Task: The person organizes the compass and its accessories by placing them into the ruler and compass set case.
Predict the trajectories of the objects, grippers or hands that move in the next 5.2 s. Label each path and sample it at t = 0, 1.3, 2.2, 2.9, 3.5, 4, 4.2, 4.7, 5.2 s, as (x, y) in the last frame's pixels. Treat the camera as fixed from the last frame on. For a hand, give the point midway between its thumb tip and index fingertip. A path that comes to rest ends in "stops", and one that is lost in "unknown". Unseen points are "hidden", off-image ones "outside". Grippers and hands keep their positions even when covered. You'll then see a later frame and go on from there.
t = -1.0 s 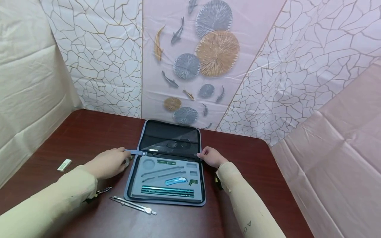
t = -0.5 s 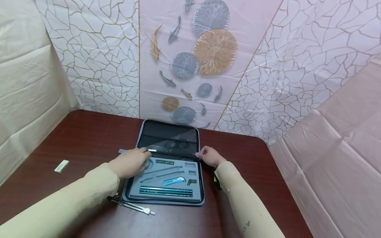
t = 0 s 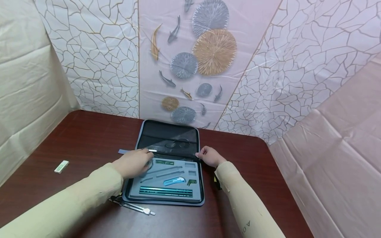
left hand: (156, 162) (156, 165) (147, 165) (101, 156) (77, 161) (73, 163) (73, 163) (72, 163) (76, 162)

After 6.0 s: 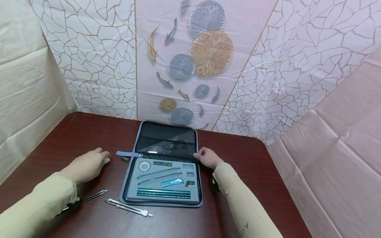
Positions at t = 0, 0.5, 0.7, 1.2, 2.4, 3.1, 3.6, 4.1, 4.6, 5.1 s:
white eraser: (106, 160) (133, 158) (140, 158) (171, 169) (190, 166) (191, 166) (191, 166) stops
left hand: (114, 159) (138, 157) (146, 157) (177, 165) (191, 167) (191, 167) (192, 168) (180, 173) (147, 161) (132, 159)

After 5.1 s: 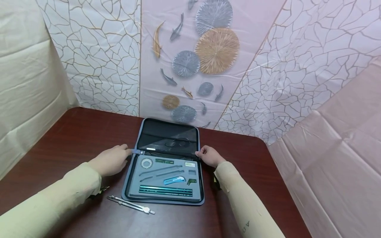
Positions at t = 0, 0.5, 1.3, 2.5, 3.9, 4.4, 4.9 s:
small dark green pencil sharpener: hidden hidden hidden hidden (172, 163) (184, 170) (190, 170)
left hand: (134, 156) (132, 156) (135, 155) (141, 153) (176, 164) (188, 172) (195, 171)

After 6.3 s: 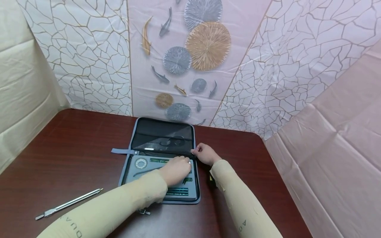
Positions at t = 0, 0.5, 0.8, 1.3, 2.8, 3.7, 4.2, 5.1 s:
long silver drawing compass: (70, 204) (70, 204) (70, 204) (70, 204) (91, 193) (102, 166) (83, 174) (83, 174)
left hand: (192, 170) (192, 170) (191, 174) (180, 168) (91, 195) (104, 167) (78, 179) (75, 179)

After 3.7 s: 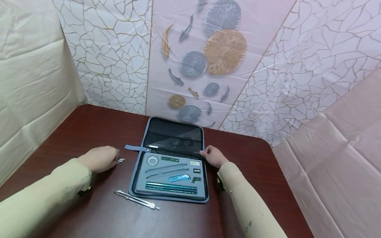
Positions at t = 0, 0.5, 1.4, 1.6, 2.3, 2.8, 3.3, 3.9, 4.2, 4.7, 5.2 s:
long silver drawing compass: (118, 161) (100, 167) (100, 167) (100, 167) (99, 167) (100, 167) (102, 167) (124, 164) (141, 163) (150, 164) (153, 164)
left hand: (120, 162) (95, 172) (93, 172) (93, 172) (92, 173) (95, 172) (98, 169) (121, 166) (137, 166) (148, 161) (150, 159)

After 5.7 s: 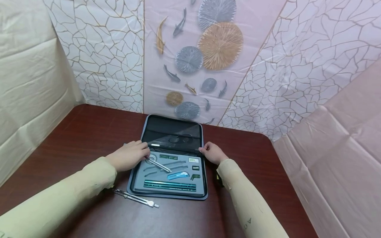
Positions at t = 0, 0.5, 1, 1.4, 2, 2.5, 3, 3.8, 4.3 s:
long silver drawing compass: (153, 163) (159, 165) (157, 166) (153, 168) (152, 169) (152, 170) (147, 171) (180, 159) (180, 163)
left hand: (151, 158) (158, 160) (160, 158) (159, 157) (160, 159) (160, 159) (161, 158) (177, 165) (178, 167)

